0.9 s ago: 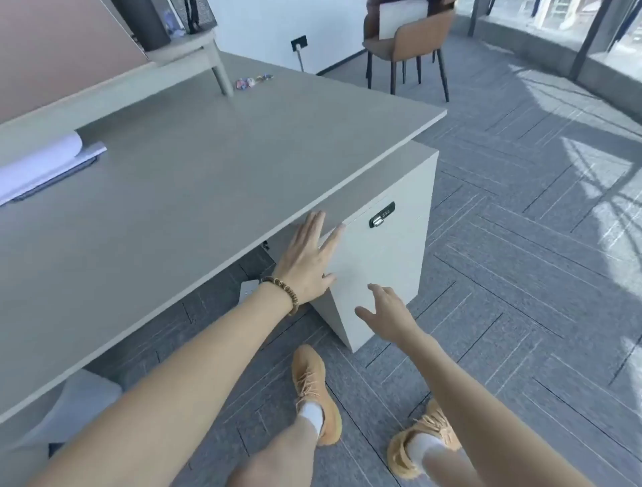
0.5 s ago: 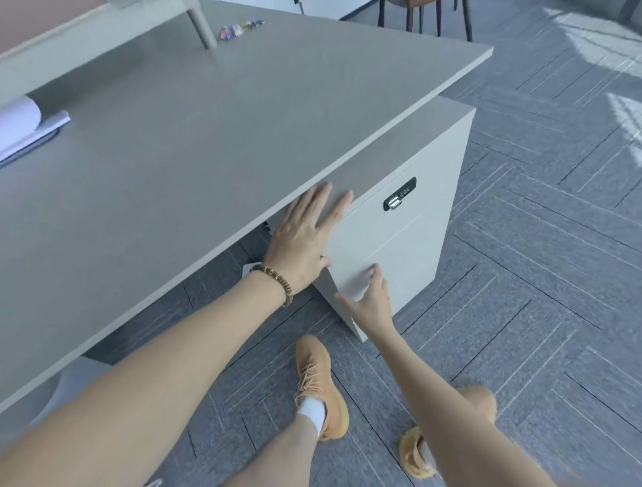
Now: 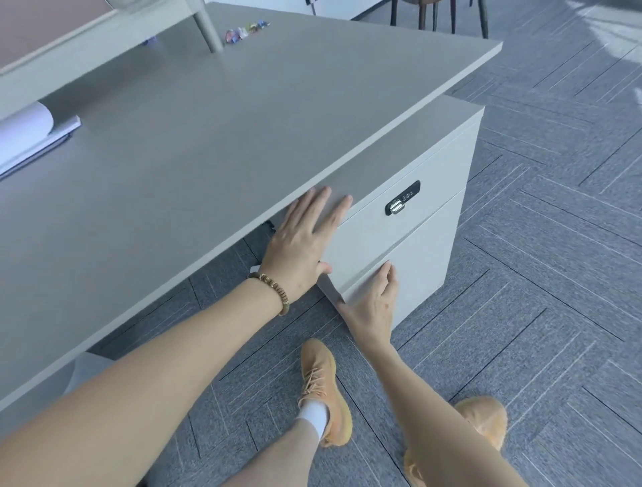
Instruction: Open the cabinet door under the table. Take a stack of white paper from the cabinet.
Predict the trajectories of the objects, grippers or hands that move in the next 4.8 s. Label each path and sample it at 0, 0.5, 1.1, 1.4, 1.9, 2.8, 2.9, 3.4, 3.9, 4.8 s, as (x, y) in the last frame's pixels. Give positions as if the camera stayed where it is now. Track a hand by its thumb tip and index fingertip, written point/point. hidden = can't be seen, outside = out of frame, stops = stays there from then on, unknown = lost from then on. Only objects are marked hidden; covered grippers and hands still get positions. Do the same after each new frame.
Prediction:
light gray cabinet door: (407, 263) (444, 294) (505, 274) (512, 269) (526, 271) stops
stack of white paper: hidden (374, 280) (374, 280) (374, 280) (374, 280) (374, 280) (374, 280) (382, 283) (392, 296) (488, 343)
left hand: (328, 267)/(343, 194) (346, 281)/(340, 198) (371, 283)/(340, 201) (372, 275)/(339, 206) (406, 307)/(389, 273) (391, 306)/(358, 305) (388, 301)/(355, 304) (396, 315)/(365, 317) (388, 322)/(378, 340) (464, 391)/(461, 384)
right hand: (335, 301)/(388, 264) (457, 366)/(462, 295) (517, 302)/(584, 264) (527, 284)/(590, 241) (443, 296)/(458, 273) (402, 287)/(413, 273) (400, 284)/(412, 271) (420, 292)/(425, 292) (424, 304)/(427, 308) (567, 380)/(553, 374)

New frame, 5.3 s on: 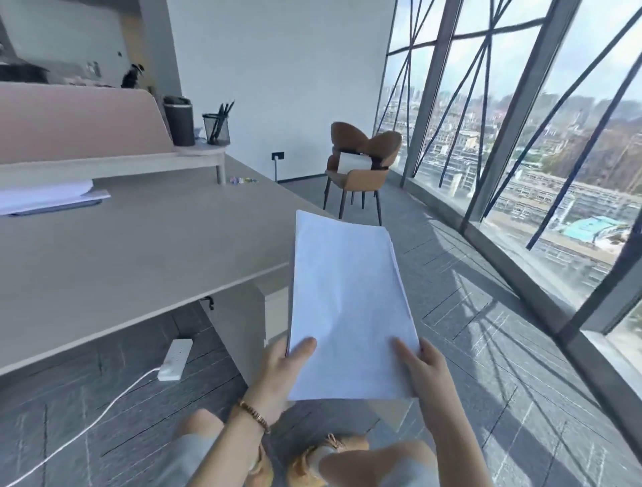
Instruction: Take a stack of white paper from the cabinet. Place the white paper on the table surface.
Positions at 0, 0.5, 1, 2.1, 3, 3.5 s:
stack of white paper: (348, 307) (288, 253) (233, 219) (213, 190) (248, 208) (257, 204)
left hand: (315, 342)/(320, 335) (248, 284)/(254, 278) (202, 232)/(202, 219) (196, 207)/(184, 196) (240, 213)/(230, 216) (252, 207)/(231, 214)
right hand: (392, 342)/(388, 342) (325, 253)/(321, 245) (265, 223)/(265, 214) (238, 174)/(240, 167) (264, 205)/(272, 209) (274, 199)/(285, 194)

